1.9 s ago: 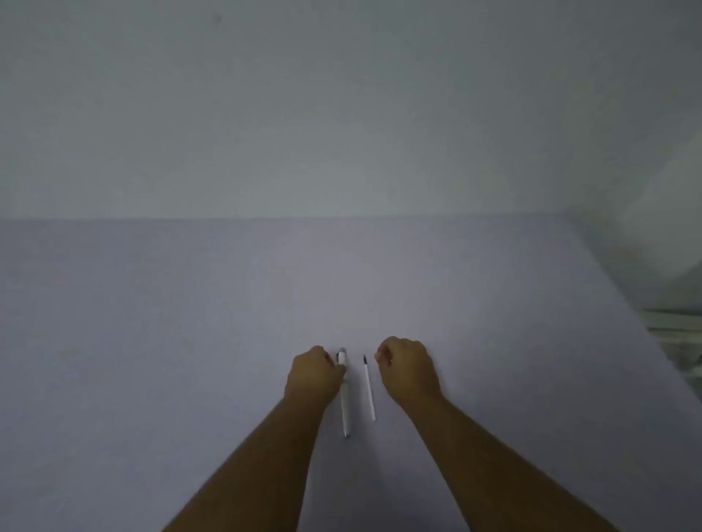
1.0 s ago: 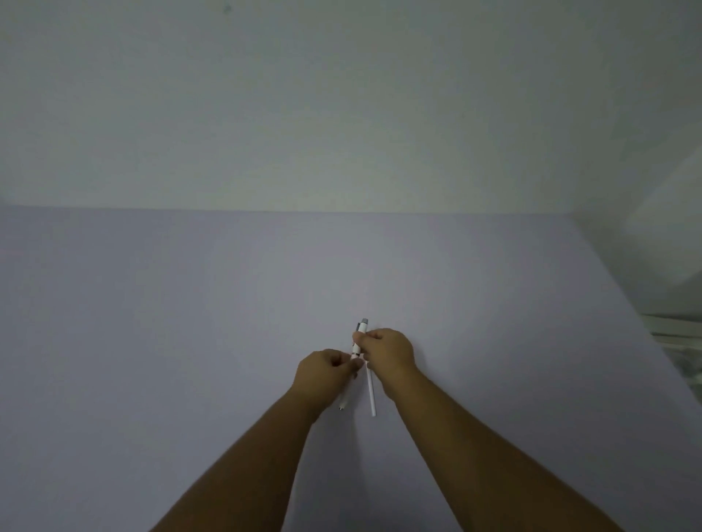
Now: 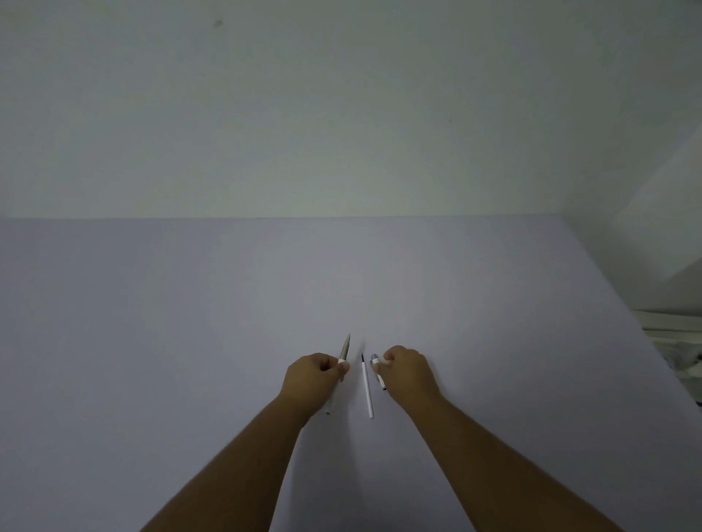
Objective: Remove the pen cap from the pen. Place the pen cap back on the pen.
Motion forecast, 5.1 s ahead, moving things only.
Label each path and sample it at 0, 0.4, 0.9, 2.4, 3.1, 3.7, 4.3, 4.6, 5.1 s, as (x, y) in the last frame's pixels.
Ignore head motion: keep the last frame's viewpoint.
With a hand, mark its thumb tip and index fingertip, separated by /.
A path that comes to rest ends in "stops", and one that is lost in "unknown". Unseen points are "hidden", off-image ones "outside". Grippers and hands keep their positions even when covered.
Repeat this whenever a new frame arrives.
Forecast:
white pen barrel: (335, 387) (348, 362) (351, 357) (353, 350) (352, 346) (353, 344) (346, 351) (342, 363) (346, 369)
silver pen tip section: (346, 347) (358, 348) (363, 342) (363, 337) (363, 332) (368, 329) (410, 302) (393, 362) (390, 365)
clear refill with dark ink: hidden hidden hidden hidden hidden hidden (358, 335) (354, 344) (359, 351)
left hand: (345, 360)/(344, 375) (351, 356)/(353, 366) (355, 348)/(363, 359) (355, 345)/(357, 352) (353, 341)/(354, 349) (355, 340)/(357, 350) (347, 344)/(356, 345) (346, 357)/(353, 356) (350, 362)/(355, 362)
right hand: (376, 357)/(384, 362) (355, 335)/(357, 349) (359, 334)/(357, 337) (360, 322)/(363, 331) (361, 328)/(358, 329) (357, 325)/(356, 328) (395, 302)/(397, 295) (394, 364)/(394, 361) (393, 366)/(392, 361)

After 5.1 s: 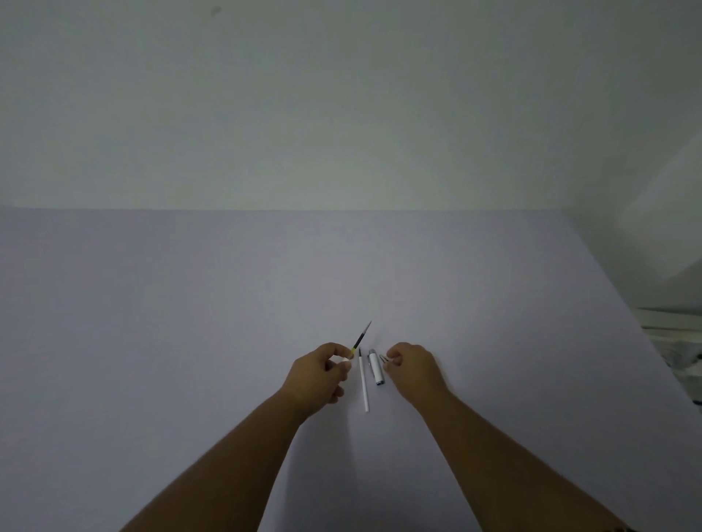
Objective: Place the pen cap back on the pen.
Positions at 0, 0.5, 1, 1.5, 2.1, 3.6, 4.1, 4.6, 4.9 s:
white pen barrel: (343, 364) (349, 360) (341, 366) (332, 365) (318, 375) (349, 361) (344, 363) (348, 358) (347, 358)
silver pen tip section: (387, 360) (387, 369) (387, 369) (387, 369) (387, 369) (387, 369) (386, 361) (380, 312) (371, 322)
white pen refill: (363, 381) (363, 381) (363, 381) (363, 381) (347, 370) (359, 344) stops
clear refill with dark ink: (355, 347) (382, 323) (401, 372) stops
left hand: (347, 357)/(353, 357) (355, 353)/(360, 347) (344, 367)/(345, 360) (334, 367)/(334, 363) (321, 377)/(320, 373) (358, 356)/(362, 341) (350, 361)/(355, 347) (354, 356)/(358, 342) (353, 356)/(357, 342)
right hand: (391, 361)/(390, 356) (384, 316)/(378, 319) (396, 366)/(402, 370) (374, 358)/(377, 366) (353, 370)/(357, 371) (384, 320)/(382, 328) (395, 357)/(397, 362) (379, 314)/(378, 312) (369, 324)/(368, 321)

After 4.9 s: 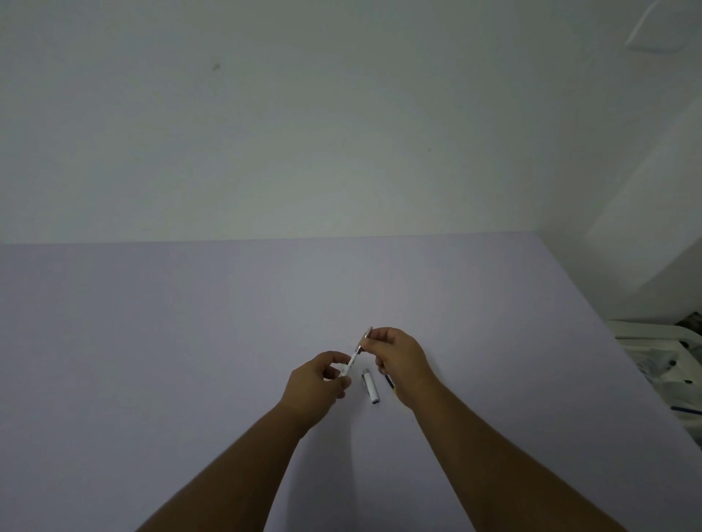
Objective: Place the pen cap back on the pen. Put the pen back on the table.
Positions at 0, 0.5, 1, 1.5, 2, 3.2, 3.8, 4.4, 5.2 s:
white pen barrel: (342, 376) (344, 368) (345, 368) (343, 366) (347, 366) (349, 364) (343, 362) (347, 368) (331, 393)
silver pen tip section: (364, 340) (358, 346) (359, 347) (357, 347) (360, 348) (362, 350) (357, 346) (359, 352) (338, 351)
left hand: (348, 374)/(352, 360) (351, 367)/(347, 363) (350, 368)/(346, 365) (347, 370)/(345, 365) (352, 369)/(349, 365) (353, 367)/(351, 364) (348, 365)/(346, 363) (352, 369)/(350, 367) (341, 378)/(340, 372)
right hand: (362, 342)/(361, 340) (346, 344)/(355, 350) (345, 338)/(363, 354) (350, 346)/(350, 349) (351, 339)/(357, 349) (351, 335)/(361, 354) (356, 339)/(352, 338) (353, 338)/(356, 350) (372, 369)/(372, 373)

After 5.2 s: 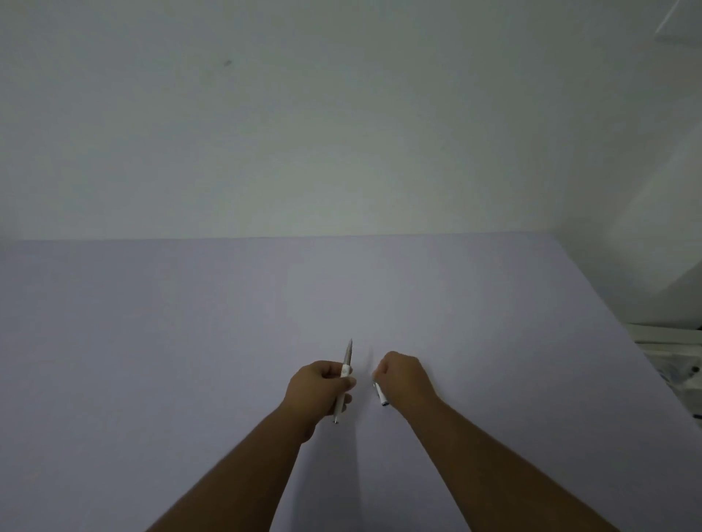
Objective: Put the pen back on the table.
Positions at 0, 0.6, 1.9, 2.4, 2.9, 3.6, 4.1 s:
white pen barrel: (341, 395) (343, 397) (358, 400) (353, 402) (358, 412) stops
white pen cap with clip: (380, 390) (372, 334) (371, 347) (360, 353) (356, 370) stops
clear refill with dark ink: hidden hidden (405, 393) (405, 393) (396, 383) (385, 390) (383, 390)
left hand: (351, 380)/(351, 374) (353, 381)/(352, 377) (367, 382)/(368, 379) (361, 384)/(360, 382) (365, 392)/(357, 392) (369, 391)/(358, 397) (369, 391)/(357, 398)
right hand: (382, 370)/(382, 374) (370, 327)/(367, 333) (365, 342)/(365, 345) (421, 360)/(410, 358) (400, 383)/(399, 385) (384, 383)/(386, 389) (383, 382)/(388, 389)

